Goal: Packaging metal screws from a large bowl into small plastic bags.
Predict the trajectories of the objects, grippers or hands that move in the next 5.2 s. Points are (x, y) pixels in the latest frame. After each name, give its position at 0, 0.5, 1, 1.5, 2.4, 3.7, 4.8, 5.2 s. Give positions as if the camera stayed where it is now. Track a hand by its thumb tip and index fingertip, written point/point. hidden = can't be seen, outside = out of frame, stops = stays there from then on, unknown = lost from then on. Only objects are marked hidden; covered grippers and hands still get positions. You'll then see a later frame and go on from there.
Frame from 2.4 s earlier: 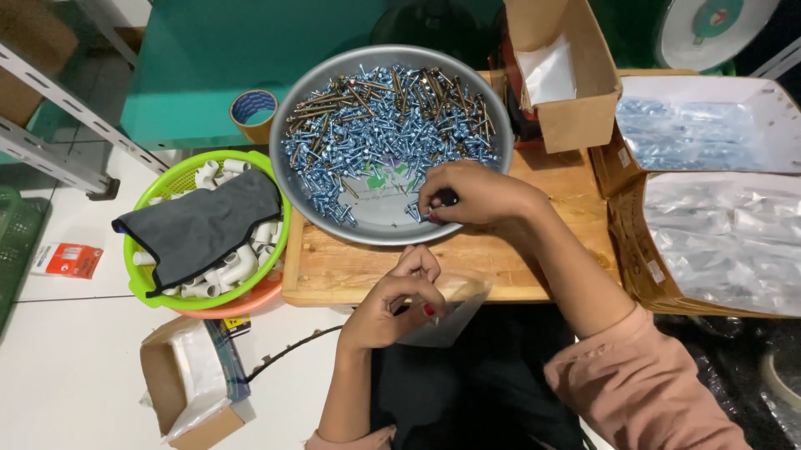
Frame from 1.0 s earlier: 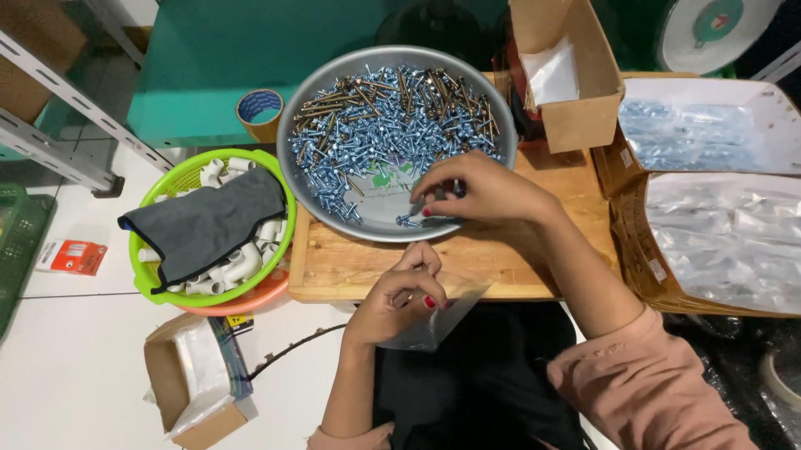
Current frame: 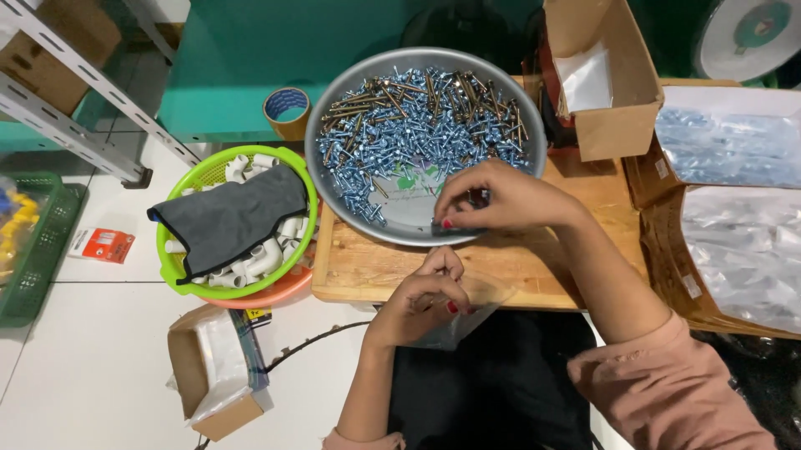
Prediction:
small clear plastic bag: (466, 318) (465, 311) (473, 305) (477, 302) (472, 306) stops
pinch of blue metal screws: (437, 225) (465, 243) hidden hidden hidden hidden hidden hidden
pinch of blue metal screws: hidden hidden (473, 212) (477, 262) (472, 283) hidden hidden hidden
right hand: (446, 227)/(435, 226) (478, 253)/(464, 244) (474, 215)/(485, 201) (486, 269)/(473, 266) (479, 290)/(470, 283) (476, 213)/(495, 205) (474, 201)/(466, 187) (463, 256)/(453, 254)

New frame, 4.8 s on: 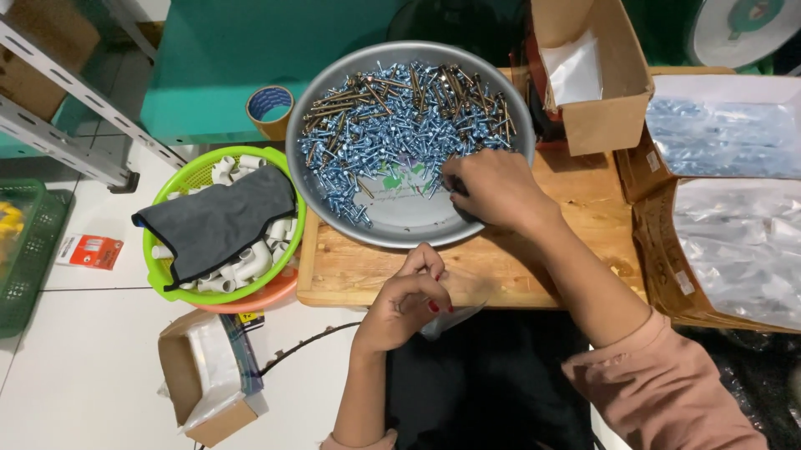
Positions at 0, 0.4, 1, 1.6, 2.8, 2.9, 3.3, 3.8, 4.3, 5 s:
pinch of blue metal screws: hidden hidden hidden hidden hidden (442, 181) (453, 251) hidden hidden hidden
right hand: (460, 201)/(452, 187) (446, 260)/(436, 258) (438, 235)/(428, 232) (437, 194)/(429, 184) (453, 183)/(448, 166) (447, 191)/(444, 176) (465, 254)/(454, 253) (421, 183)/(413, 172) (427, 181)/(419, 172) (423, 221)/(405, 192)

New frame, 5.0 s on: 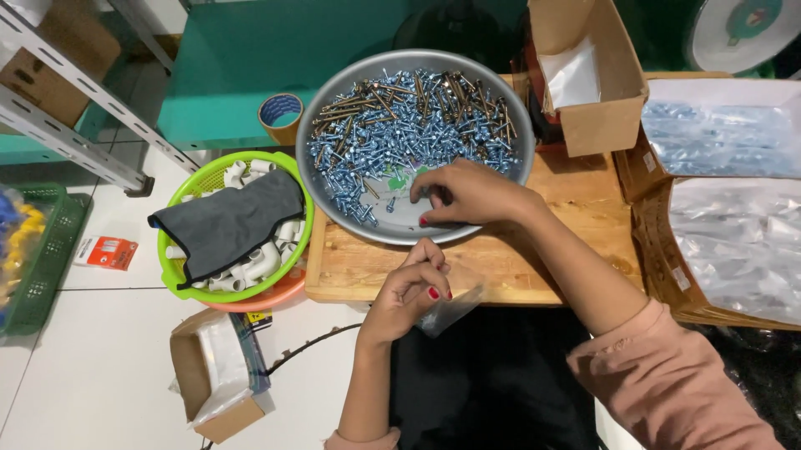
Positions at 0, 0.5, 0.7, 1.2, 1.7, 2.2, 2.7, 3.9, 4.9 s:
pinch of blue metal screws: hidden hidden hidden (457, 190) (447, 209) (445, 219) (442, 254) hidden hidden
right hand: (426, 220)/(408, 192) (437, 238)/(437, 235) (451, 240)/(443, 238) (472, 194)/(466, 182) (457, 205)/(448, 202) (446, 211)/(432, 212) (442, 259)/(430, 250) (447, 214)/(436, 206) (473, 218)/(469, 204)

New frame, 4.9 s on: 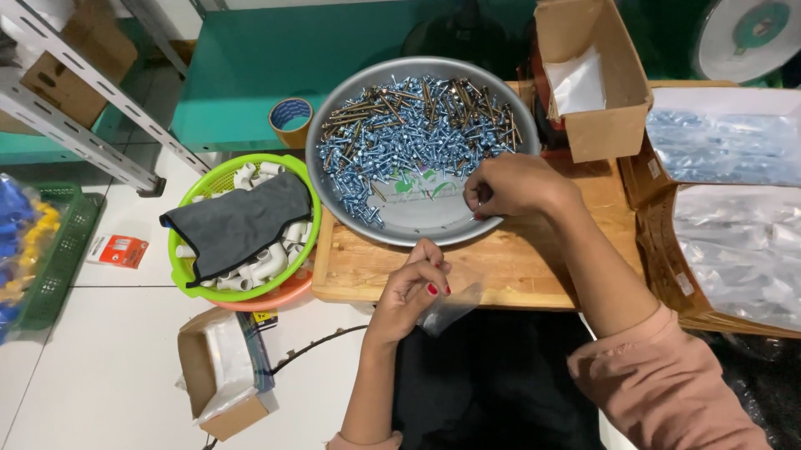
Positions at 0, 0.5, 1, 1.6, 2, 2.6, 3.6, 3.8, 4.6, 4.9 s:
right hand: (478, 221)/(474, 207) (466, 255)/(457, 258) (481, 212)/(487, 206) (465, 218)/(451, 216) (479, 206)/(472, 188) (476, 194)/(473, 188) (443, 198)/(445, 193) (464, 268)/(452, 266) (451, 182)/(443, 174) (452, 216)/(443, 216)

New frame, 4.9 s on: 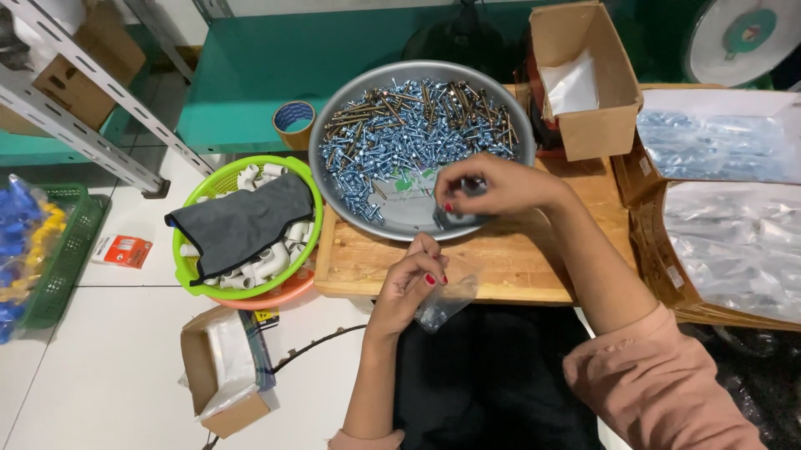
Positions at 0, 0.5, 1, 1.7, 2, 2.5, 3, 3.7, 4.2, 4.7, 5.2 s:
small clear plastic bag: (447, 296) (448, 295) (449, 293) (449, 294) (446, 295) (446, 298) (447, 296) (514, 286) (565, 222) (561, 241) (583, 262)
left hand: (435, 274)/(441, 284) (436, 275)/(443, 286) (435, 277)/(441, 286) (437, 277)/(443, 287) (436, 276)/(442, 288) (436, 273)/(441, 286) (438, 277)/(443, 288) (517, 340)/(490, 205) (548, 238)/(557, 240) (562, 250)/(557, 238) (553, 261)/(558, 263)
right hand: (452, 212)/(444, 212) (427, 233)/(420, 225) (459, 260)/(443, 255) (423, 179)/(419, 172) (430, 183)/(427, 176) (434, 200)/(421, 179) (446, 228)/(441, 217) (545, 283)/(560, 295) (603, 225)/(641, 158) (569, 256)/(560, 257) (574, 265)/(569, 264)

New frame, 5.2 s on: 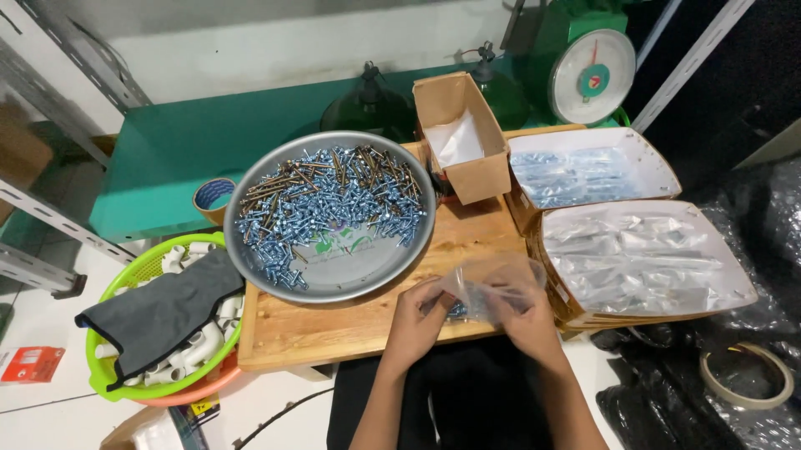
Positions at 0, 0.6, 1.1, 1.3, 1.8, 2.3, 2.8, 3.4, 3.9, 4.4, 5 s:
small clear plastic bag: (491, 288) (492, 287) (483, 290) (485, 292) (485, 282) (474, 275) (480, 259) (467, 256) (465, 256) (468, 257) (469, 263)
left hand: (463, 291)/(468, 293) (478, 305)/(472, 295) (454, 302)/(480, 284) (460, 295)/(477, 284) (462, 284)/(479, 284) (468, 268)/(485, 310) (459, 247)/(464, 239) (490, 311)/(479, 277) (492, 325)/(475, 274) (485, 342)/(471, 280) (481, 333)/(475, 290)
right hand: (487, 292)/(482, 291) (501, 281)/(493, 282) (514, 305)/(532, 272) (624, 348)/(633, 323) (560, 330)/(589, 284) (501, 280)/(512, 240) (506, 262)/(512, 221) (499, 259)/(501, 217) (491, 280)/(477, 273) (471, 337)/(473, 283) (483, 329)/(477, 298)

